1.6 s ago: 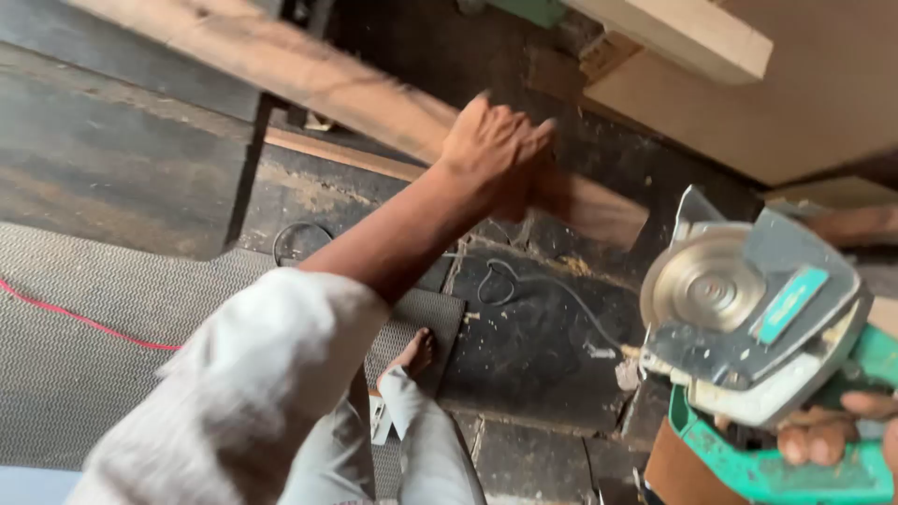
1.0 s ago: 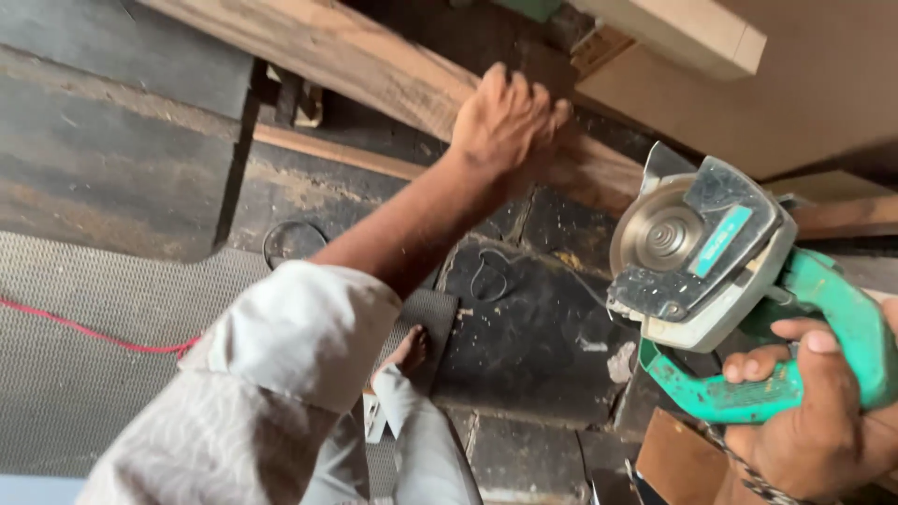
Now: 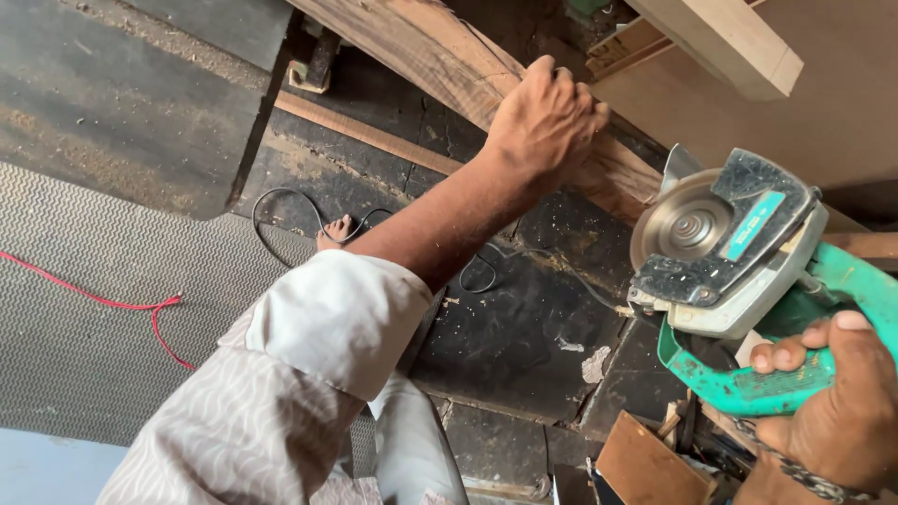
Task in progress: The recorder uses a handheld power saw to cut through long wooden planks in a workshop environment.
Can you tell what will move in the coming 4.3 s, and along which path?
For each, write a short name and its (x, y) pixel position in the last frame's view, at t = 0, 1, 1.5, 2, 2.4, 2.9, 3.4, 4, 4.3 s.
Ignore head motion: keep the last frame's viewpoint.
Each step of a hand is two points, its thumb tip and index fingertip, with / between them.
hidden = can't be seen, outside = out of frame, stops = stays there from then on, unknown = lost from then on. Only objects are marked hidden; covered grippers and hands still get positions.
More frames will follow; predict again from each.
green handheld circular saw: (758, 281) (754, 203) (685, 436) (685, 407) (684, 376) (793, 426) (834, 501) outside outside
dark-grained cracked wooden plank: (456, 70) (398, 83) (303, 119) (327, 172) (350, 175) outside stops
left hand: (567, 142)/(574, 103) (549, 172)/(583, 133) (518, 235)/(563, 214) (540, 228)/(570, 207) (587, 282)/(602, 225) outside/(751, 333) outside/(770, 444) outside/(768, 504) outside/(753, 454)
right hand: (847, 329)/(825, 358) (861, 216)/(840, 215) (759, 465)/(745, 465) unknown

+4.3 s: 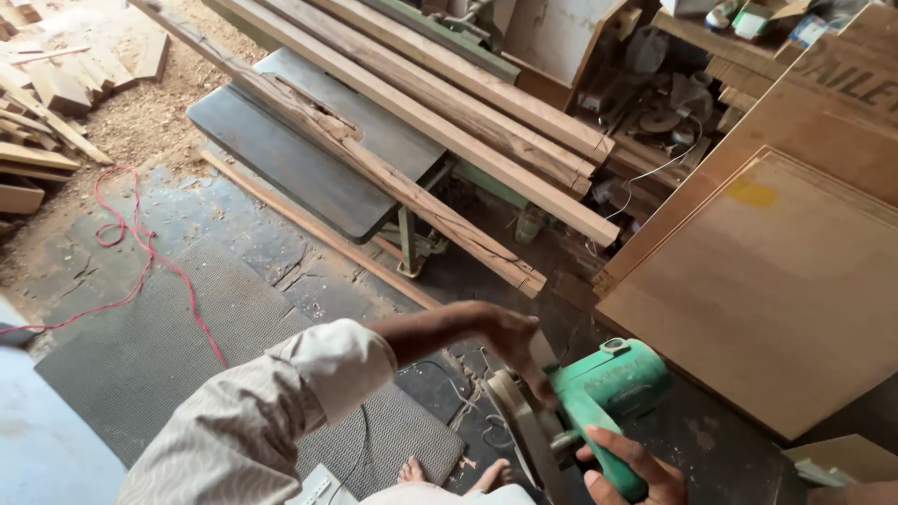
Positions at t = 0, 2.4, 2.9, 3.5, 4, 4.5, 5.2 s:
green handheld circular saw: (575, 407) hidden hidden (574, 493) (563, 434) (573, 454) (576, 469)
dark-grained cracked wooden plank: (344, 147) (344, 147) (344, 147) (361, 169) (372, 168) stops
left hand: (543, 401)/(528, 349) (462, 318)/(464, 325) (446, 341)/(425, 313) (459, 276)/(467, 259) (459, 300)/(475, 272) (460, 297)/(477, 267) (458, 273)/(471, 256)

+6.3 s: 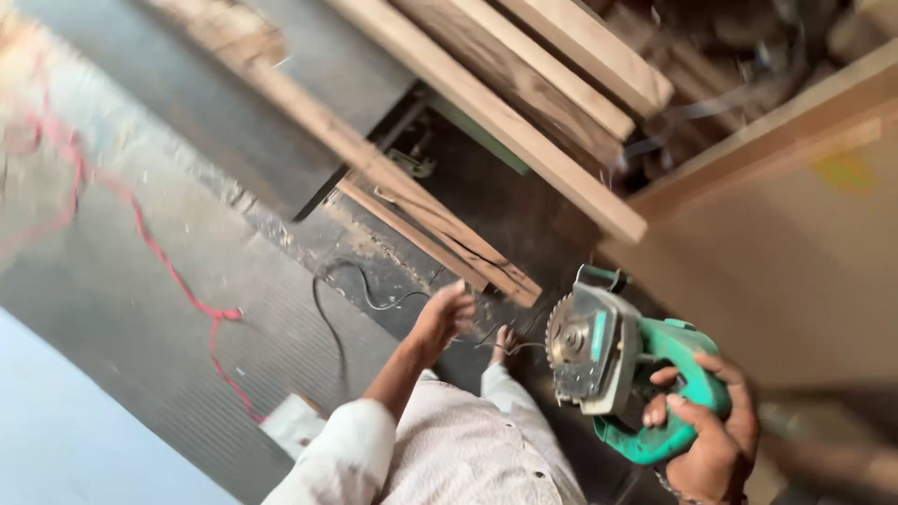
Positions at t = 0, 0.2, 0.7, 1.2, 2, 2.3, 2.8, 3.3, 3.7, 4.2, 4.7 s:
green handheld circular saw: (624, 365) (590, 354) (524, 309) (517, 297) (559, 320) (554, 326) (539, 296) (541, 280) (534, 283) (529, 282) (518, 271)
dark-grained cracked wooden plank: (344, 144) (344, 144) (362, 182) (336, 201) (313, 260) (313, 260) (359, 281) (396, 280) (395, 282) (391, 285) (382, 278)
left hand: (453, 287)/(464, 288) (409, 251)/(451, 247) (440, 213)/(478, 210) (424, 216)/(462, 203) (414, 226)/(371, 216) (440, 268)/(402, 244) (452, 272)/(431, 258) (446, 262)/(431, 252) (445, 263)/(431, 254) (439, 266)/(425, 256) (433, 261)/(417, 253)
right hand: (679, 404)/(695, 356) (651, 386)/(650, 338) (556, 305)/(551, 278) (542, 285)/(534, 259) (580, 292)/(563, 251) (572, 293)/(560, 257) (546, 268)/(529, 233) (539, 254)/(526, 228) (533, 260)/(520, 231) (541, 263)/(526, 234) (540, 251)/(524, 224)

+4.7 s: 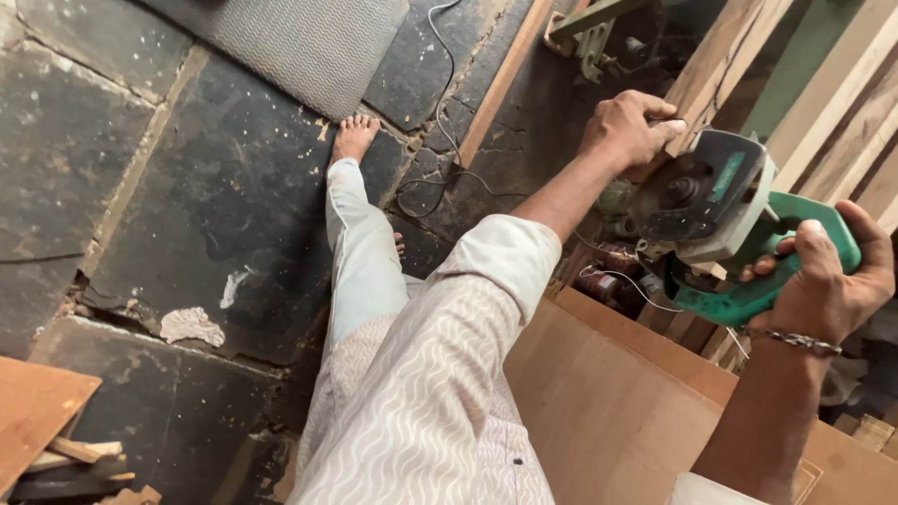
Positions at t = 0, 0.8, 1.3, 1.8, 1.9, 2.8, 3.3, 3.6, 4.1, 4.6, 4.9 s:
green handheld circular saw: (730, 217) (728, 194) (731, 189) (731, 217) (729, 210) (731, 202) (733, 192) (733, 185) (742, 178) (693, 260) (617, 358)
dark-grained cracked wooden plank: (723, 63) (720, 29) (724, 32) (715, 41) (719, 32) (744, 6) (745, 5) outside outside (745, 32) (744, 35)
left hand: (681, 128)/(671, 109) (683, 109)/(672, 95) (684, 113)/(674, 99) (678, 112)/(666, 99) (678, 112)/(665, 97) (695, 110)/(665, 91) (701, 108)/(663, 83) (699, 108)/(658, 82) (701, 109)/(660, 74) (682, 122)/(647, 99) (649, 110)/(644, 137)
right hand: (804, 233)/(839, 213) (804, 212)/(841, 186) (808, 204)/(844, 181) (815, 231)/(853, 205) (815, 219)/(855, 192) (813, 216)/(851, 192) (810, 215)/(857, 189) (813, 206)/(855, 181) (825, 196)/(872, 168) (761, 267)/(788, 242) (671, 392)/(684, 382)

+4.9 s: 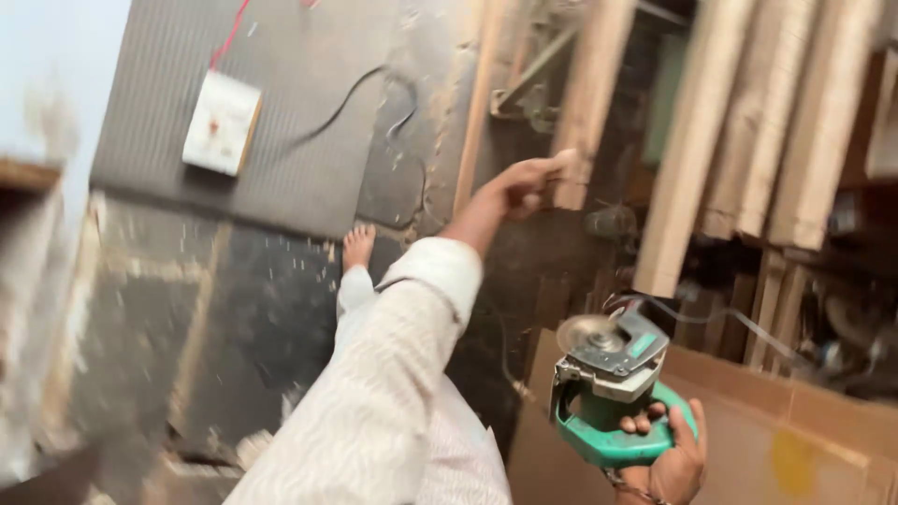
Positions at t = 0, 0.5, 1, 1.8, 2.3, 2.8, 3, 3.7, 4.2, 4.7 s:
green handheld circular saw: (617, 386) (587, 384) (614, 361) (599, 223) (596, 217) (586, 222) (579, 224) (584, 240) (583, 233) (584, 231)
dark-grained cracked wooden plank: (593, 91) (631, 36) (603, 70) (573, 65) (563, 62) (565, 68) (564, 71) (563, 73) (565, 66) (573, 59)
left hand: (563, 160)/(573, 180) (579, 184)/(540, 150) (526, 173)/(518, 159) (548, 174)/(524, 166) (546, 173)/(519, 160) (548, 179)/(517, 166) (547, 180)/(517, 168) (549, 180)/(523, 165) stops
right hand: (674, 408)/(694, 394) (634, 424)/(655, 421) (660, 368)/(682, 355) (649, 189)/(670, 166) (646, 183)/(665, 160) (642, 202)/(661, 177) (630, 215)/(652, 190) (641, 215)/(662, 190) stops

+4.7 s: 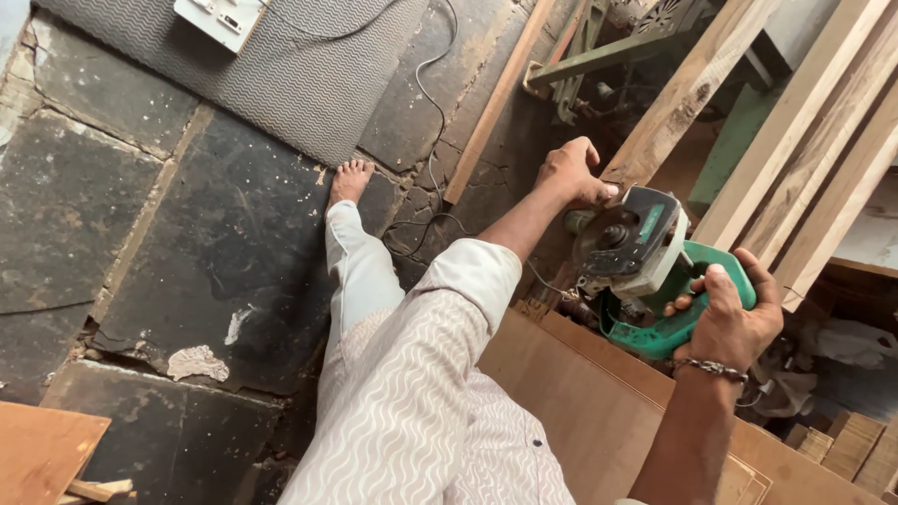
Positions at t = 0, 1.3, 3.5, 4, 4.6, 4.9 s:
green handheld circular saw: (648, 264) (620, 278) (524, 395) (672, 348) (663, 300) (660, 299)
dark-grained cracked wooden plank: (692, 91) (694, 76) (708, 50) stops
pale smooth wooden plank: (789, 119) (789, 119) (790, 122) (756, 152) (724, 124) (721, 123)
left hand: (613, 193)/(588, 165) (609, 192)/(588, 158) (575, 197)/(569, 196) (586, 222)/(578, 215) (600, 222)/(593, 213) (601, 224)/(594, 214)
right hand: (715, 267)/(735, 251) (682, 292)/(711, 277) (559, 430)/(551, 433) (727, 370)/(736, 350) (724, 300)/(741, 282) (724, 300)/(741, 282)

